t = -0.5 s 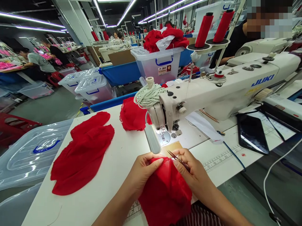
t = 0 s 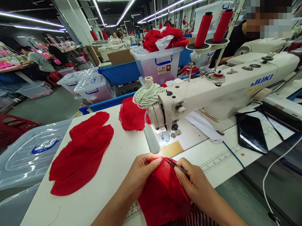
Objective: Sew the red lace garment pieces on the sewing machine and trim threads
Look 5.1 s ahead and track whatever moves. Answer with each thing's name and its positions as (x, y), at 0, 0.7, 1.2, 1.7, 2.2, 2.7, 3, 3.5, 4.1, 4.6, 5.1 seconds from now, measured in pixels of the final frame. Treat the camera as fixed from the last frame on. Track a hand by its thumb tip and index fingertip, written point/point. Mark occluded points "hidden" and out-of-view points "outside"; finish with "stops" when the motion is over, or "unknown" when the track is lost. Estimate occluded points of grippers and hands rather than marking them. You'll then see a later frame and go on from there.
red-handled thread snips: (178, 168) (178, 167) (177, 167) (178, 163) (180, 163) (182, 160) (183, 158) (184, 158) (179, 164) (179, 161) (179, 158)
left hand: (163, 158)/(168, 161) (166, 161)/(168, 163) (165, 160)/(169, 161) (166, 163)/(167, 168) (166, 161)/(169, 161) (169, 165)/(164, 174) (167, 162)/(164, 168) (166, 162)/(167, 166) (166, 163)/(167, 169) (165, 160)/(167, 162) (166, 162)/(169, 162)
right hand: (176, 166)/(179, 177) (174, 168)/(177, 178) (174, 166)/(177, 177) (175, 163)/(178, 174) (170, 164)/(170, 162) (171, 157)/(175, 165) (173, 156)/(176, 164) (173, 155)/(174, 162) (171, 161)/(172, 169) (175, 160)/(169, 159) (175, 157)/(168, 157)

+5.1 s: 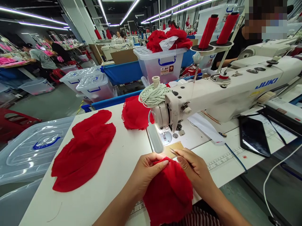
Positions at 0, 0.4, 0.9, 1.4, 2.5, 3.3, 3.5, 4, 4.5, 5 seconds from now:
red lace garment piece: (168, 191) (168, 192) (167, 197) (171, 204) (178, 194) (172, 182) (179, 184) (182, 194) (186, 185) (175, 166)
red-handled thread snips: (182, 158) (198, 150) (211, 154) stops
left hand: (169, 161)/(172, 162) (169, 163)/(172, 160) (166, 158)/(166, 167) (170, 183)/(172, 185) (171, 180)/(170, 180) (164, 172)/(163, 177) (168, 178)/(169, 183) (164, 179)/(173, 175) (171, 177)/(176, 183) (163, 177)/(167, 179)
right hand: (178, 156)/(170, 157) (191, 150)/(194, 156) (184, 166)/(177, 163) (164, 214)/(163, 193) (175, 178)/(175, 187) (178, 179)/(176, 170) (176, 176)/(174, 158) (183, 184)/(174, 180) (194, 173)/(186, 174) (174, 183)/(171, 183)

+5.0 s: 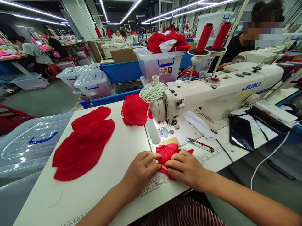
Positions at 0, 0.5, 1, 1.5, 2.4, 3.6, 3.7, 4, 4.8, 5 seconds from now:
red lace garment piece: (170, 157) (170, 159) (170, 160) (169, 172) (158, 198) (149, 195) (150, 193) (149, 190) (152, 188) (152, 188)
white fabric strip: (199, 124) (199, 124) (199, 124) (199, 124) (199, 124) (177, 141) (176, 141) (172, 137) (182, 128) (182, 127)
left hand: (159, 166)/(163, 168) (158, 169)/(163, 169) (152, 162)/(158, 161) (164, 170)/(164, 172) (154, 171)/(151, 177) (155, 163)/(157, 155) (157, 160)/(159, 148) (158, 150)/(153, 151) (159, 149)/(160, 142) (153, 151)/(159, 139)
right hand: (169, 170)/(166, 171) (172, 170)/(167, 172) (170, 172)/(166, 173) (178, 176)/(172, 168) (167, 181)/(170, 177) (196, 136)/(182, 137) (194, 137)/(178, 138) (185, 138)/(172, 138) (180, 143)/(166, 137) (175, 148)/(164, 143)

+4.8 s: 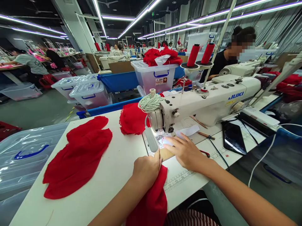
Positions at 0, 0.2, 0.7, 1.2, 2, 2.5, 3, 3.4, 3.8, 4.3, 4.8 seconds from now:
red lace garment piece: (152, 200) (152, 199) (152, 198) (152, 193) (152, 194) (146, 186) (152, 196) (156, 196) (160, 197) (162, 204) (160, 207)
white fabric strip: (178, 134) (178, 134) (175, 129) (175, 128) (171, 131) (166, 136) stops
left hand: (157, 157)/(158, 150) (152, 159)/(157, 147) (151, 159)/(155, 148) (151, 155)/(151, 150) (154, 156)/(152, 149) (147, 150)/(145, 158) (154, 166)/(156, 165) (159, 168)/(153, 172) (163, 164)/(159, 171) (158, 183)/(146, 180) (162, 184)/(161, 183)
right hand: (177, 150)/(164, 145) (172, 155)/(162, 150) (174, 151)/(161, 144) (176, 150)/(161, 143) (174, 146)/(160, 141) (173, 146)/(161, 139) (162, 169)/(157, 162) (163, 168)/(157, 164) (161, 173)/(160, 168) (162, 183)/(165, 177) (164, 185)/(167, 183)

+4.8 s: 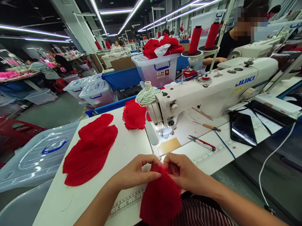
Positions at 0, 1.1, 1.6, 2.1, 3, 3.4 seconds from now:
red lace garment piece: (160, 196) (162, 193) (162, 194) (172, 191) (170, 166) (169, 160)
left hand: (162, 176)/(162, 174) (161, 165)/(159, 169) (161, 165)/(159, 170) (166, 159)/(161, 170) (160, 140)/(160, 143) (159, 137)/(159, 141)
right hand: (164, 176)/(167, 175) (167, 171)/(168, 173) (169, 171)/(168, 169) (165, 167)/(168, 167) (169, 139)/(165, 140) (168, 138)/(164, 141)

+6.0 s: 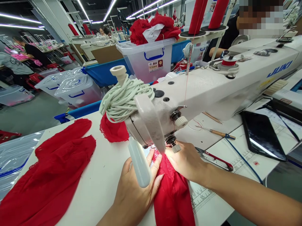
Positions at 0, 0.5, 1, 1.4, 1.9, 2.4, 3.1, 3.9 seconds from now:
red lace garment piece: (172, 191) (172, 193) (172, 192) (175, 191) (177, 194) (177, 193) (172, 191) (173, 192)
right hand: (172, 151)/(172, 159) (170, 150)/(168, 155) (169, 151)/(167, 155) (172, 153)/(167, 159) (168, 153)/(168, 159) (167, 151)/(166, 157) (168, 149)/(170, 154) (172, 154)/(164, 158)

